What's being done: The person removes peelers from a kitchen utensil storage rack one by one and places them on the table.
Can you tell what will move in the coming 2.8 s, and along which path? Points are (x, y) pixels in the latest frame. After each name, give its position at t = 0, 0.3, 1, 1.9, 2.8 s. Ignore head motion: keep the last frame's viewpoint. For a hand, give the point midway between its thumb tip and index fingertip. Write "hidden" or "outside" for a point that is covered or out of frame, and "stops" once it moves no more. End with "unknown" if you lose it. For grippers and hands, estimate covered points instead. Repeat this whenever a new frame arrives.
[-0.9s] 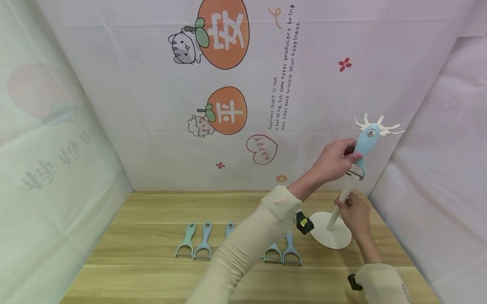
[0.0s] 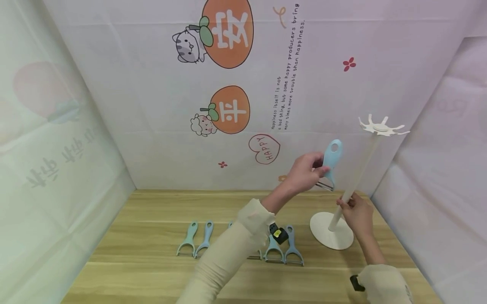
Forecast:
light blue peeler: (331, 165) (318, 170) (282, 188) (241, 211) (194, 225)
left hand: (335, 167) (323, 174) (288, 193) (246, 213) (199, 226)

